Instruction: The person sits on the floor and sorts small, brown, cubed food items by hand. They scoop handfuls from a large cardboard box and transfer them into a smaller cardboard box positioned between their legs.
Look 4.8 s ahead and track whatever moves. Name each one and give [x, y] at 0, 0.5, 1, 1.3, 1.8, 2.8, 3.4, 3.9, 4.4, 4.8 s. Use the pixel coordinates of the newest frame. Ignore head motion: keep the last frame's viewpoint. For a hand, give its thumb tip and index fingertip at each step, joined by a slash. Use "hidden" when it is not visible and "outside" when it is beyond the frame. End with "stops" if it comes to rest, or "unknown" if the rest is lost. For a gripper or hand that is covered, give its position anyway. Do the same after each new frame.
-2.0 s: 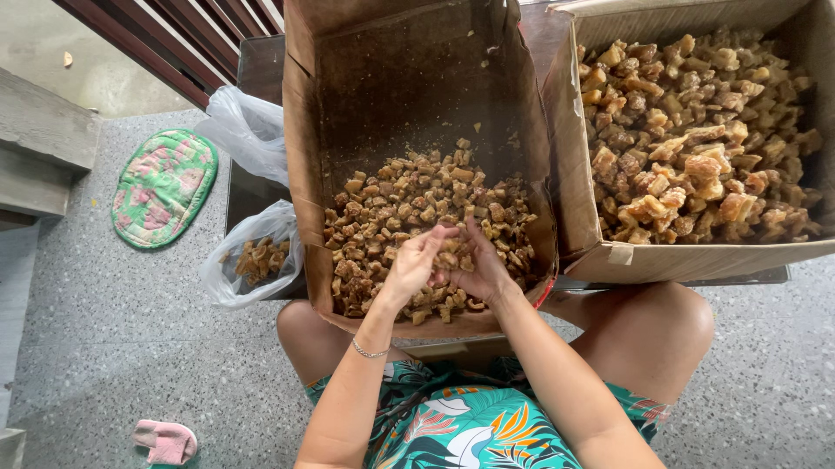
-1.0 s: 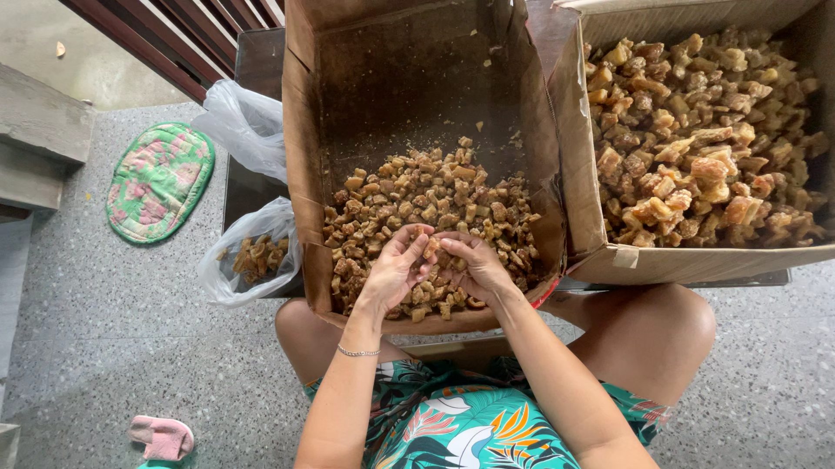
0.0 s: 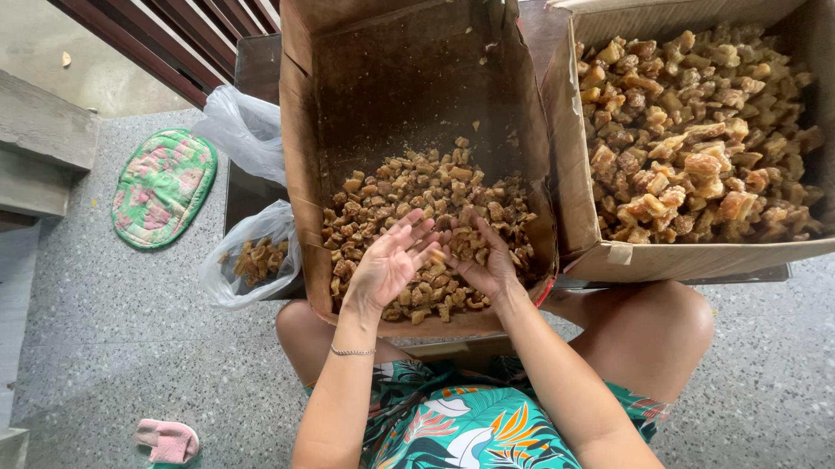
handful of brown food cubes: [468, 242] [481, 236] [479, 238] [483, 238] [654, 153] hidden hidden hidden hidden hidden
handful of brown food cubes: hidden hidden hidden hidden hidden [427, 264] [446, 251] [442, 256] [438, 266] [444, 261]
left hand: [404, 227]/[422, 212] [438, 274]/[438, 259] [455, 245]/[455, 224] [423, 247]/[421, 231] [437, 321]/[421, 267] [408, 245]/[418, 244] [410, 237]/[414, 217] [414, 245]/[422, 239] [426, 243]/[419, 234] [408, 237]/[419, 245]
right hand: [482, 218]/[469, 212] [501, 213]/[487, 207] [509, 211]/[469, 211] [507, 212]/[479, 209] [698, 123]/[673, 113] [468, 213]/[456, 216] [475, 220]/[439, 221] [461, 225]/[438, 226] [439, 240]/[432, 238] [453, 232]/[435, 227]

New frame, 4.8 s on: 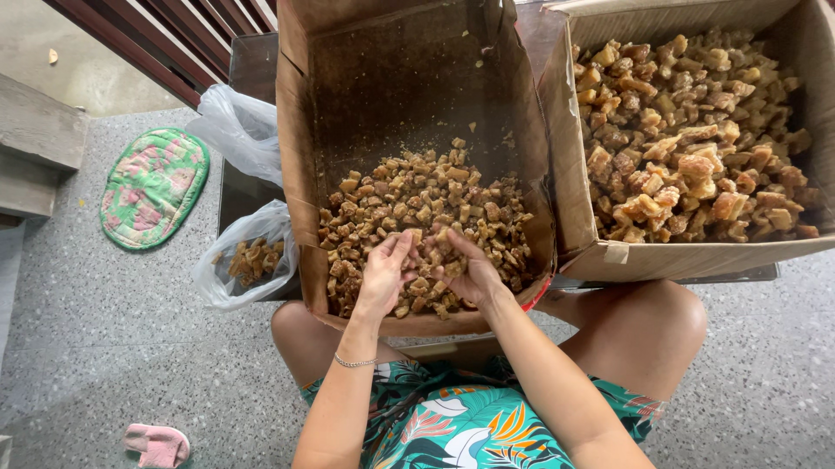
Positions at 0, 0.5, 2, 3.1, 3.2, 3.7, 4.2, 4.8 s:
handful of brown food cubes: [442, 258] [453, 248] [480, 239] [454, 245] [457, 245] [635, 187] outside hidden
left hand: [406, 234]/[417, 242] [435, 242]/[435, 224] [424, 292]/[433, 272] [394, 238]/[393, 224] [396, 251]/[393, 239] stops
right hand: [451, 229]/[433, 224] [471, 221]/[444, 213] [498, 218]/[486, 211] [471, 220]/[452, 216] [472, 217]/[454, 214] [669, 166]/[655, 158] outside outside

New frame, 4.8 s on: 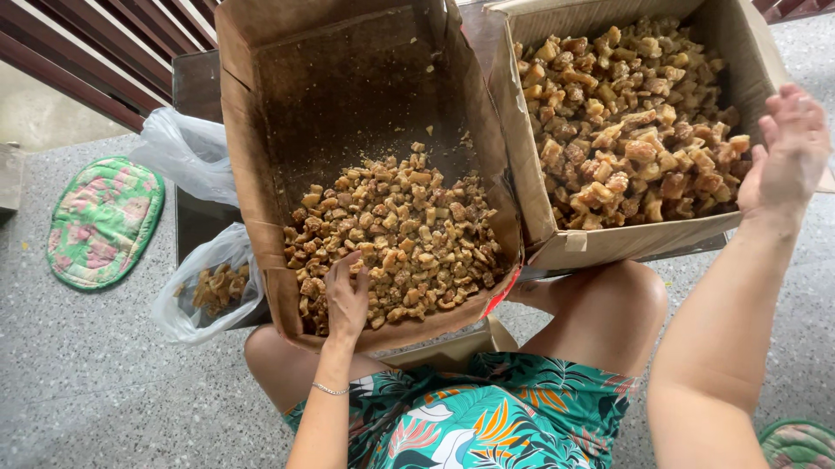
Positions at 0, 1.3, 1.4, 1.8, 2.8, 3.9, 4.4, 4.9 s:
handful of brown food cubes: hidden hidden hidden [420, 257] [444, 236] [435, 247] stops
left hand: [363, 268]/[357, 253] [382, 282]/[370, 270] [399, 271]/[397, 266] [399, 236]/[398, 222] [381, 292]/[373, 281] [346, 228]/[337, 210] [358, 270]/[353, 250] [406, 252]/[412, 226]
right hand: [793, 103]/[784, 93] [449, 220]/[444, 218] [445, 222]/[438, 220] [436, 220]/[398, 227] [476, 213]/[442, 206] [443, 218]/[426, 217] [451, 220]/[418, 214] [449, 220]/[412, 219]

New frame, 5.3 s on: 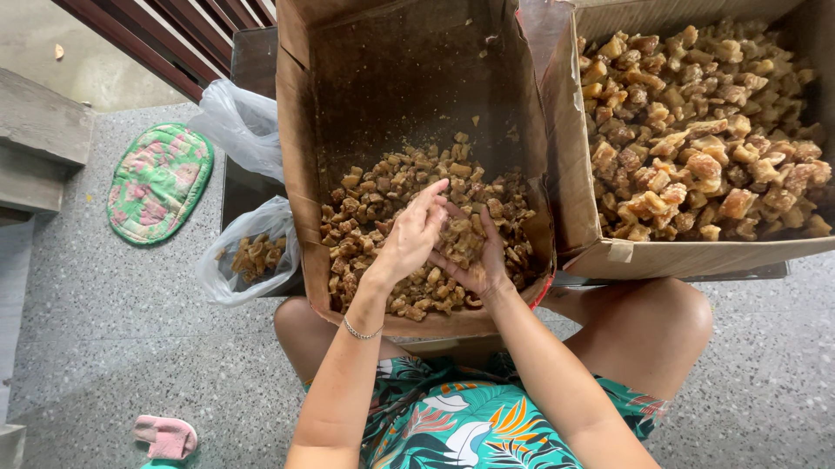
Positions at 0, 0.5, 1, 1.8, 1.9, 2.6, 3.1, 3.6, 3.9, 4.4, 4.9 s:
handful of brown food cubes: [461, 240] [460, 238] [462, 240] [460, 239] [463, 239] [460, 245] [461, 250] [459, 247] [463, 242] [666, 128] hidden
small brown food scrap: hidden hidden hidden [421, 233] [411, 228] [235, 257] hidden hidden hidden hidden hidden
left hand: [440, 210]/[445, 180] [429, 229]/[435, 223] [436, 243]/[439, 235] [415, 228]/[417, 231] [402, 230]/[404, 228] [264, 241]/[257, 227] [441, 237]/[444, 217] [428, 245]/[434, 225] [387, 244]/[389, 233] stops
right hand: [485, 207]/[445, 203] [488, 208]/[445, 208] [485, 208]/[443, 205] [482, 210]/[450, 209] [481, 212]/[451, 210] [479, 218]/[443, 211] [476, 222]/[444, 216] [475, 221]/[441, 213] [478, 217]/[456, 209] [723, 85]/[686, 75] [643, 181]/[633, 161]

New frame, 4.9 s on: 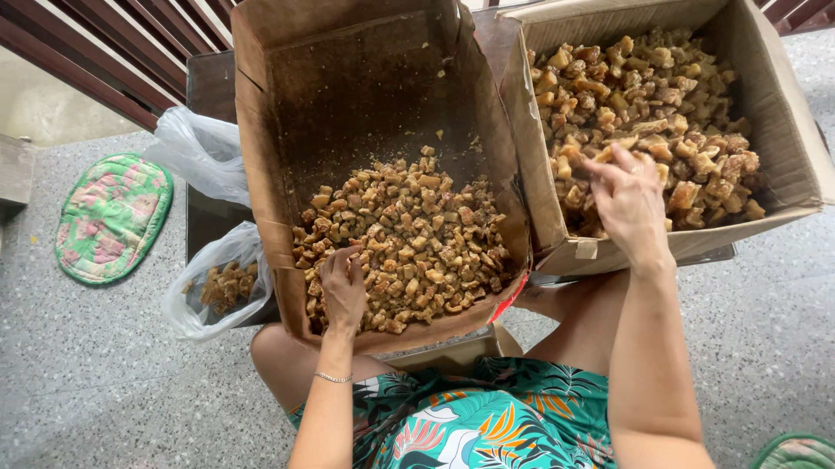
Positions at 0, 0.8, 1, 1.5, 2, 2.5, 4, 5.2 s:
brown food piece: hidden hidden hidden hidden [357, 264] [214, 281] [245, 252] [245, 252]
left hand: [356, 261]/[357, 248] [450, 193]/[441, 164] [467, 198]/[447, 162] [409, 259]/[393, 250] [369, 273]/[352, 250] [225, 280]/[196, 267] [382, 256]/[385, 246] [378, 269]/[386, 262]
right hand: [597, 179]/[586, 161] [494, 247]/[478, 236] [473, 271]/[463, 256] [461, 258]/[455, 242] [412, 253]/[402, 235] [420, 256]/[410, 237] [427, 230]/[387, 251] [413, 257]/[397, 263]

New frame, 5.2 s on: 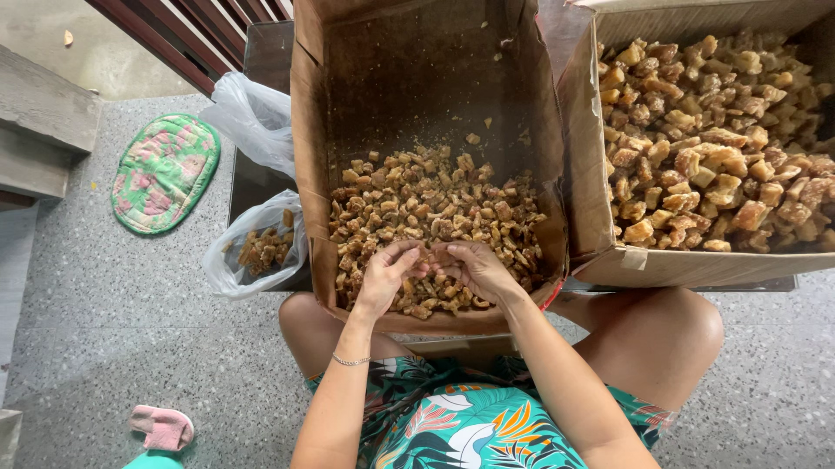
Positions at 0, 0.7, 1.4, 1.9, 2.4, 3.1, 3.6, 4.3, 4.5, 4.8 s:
handful of brown food cubes: [437, 258] [485, 242] [477, 240] [460, 244] [496, 236] [474, 240] [472, 240] [468, 241] stops
left hand: [414, 252]/[422, 246] [383, 257]/[353, 225] [416, 272]/[419, 251] [436, 225]/[448, 203] [460, 233]/[453, 199] [413, 261]/[431, 234] [466, 220]/[473, 205] [418, 287]/[413, 256] [404, 294]/[409, 264] [425, 252]/[427, 235]
right hand: [450, 245]/[433, 249] [491, 215]/[482, 222] [482, 213]/[475, 218] [480, 215]/[448, 213] [528, 215]/[496, 209] [502, 220]/[468, 206] [494, 218]/[458, 212] [499, 218]/[466, 209] [495, 220]/[465, 210] [493, 223]/[462, 211]

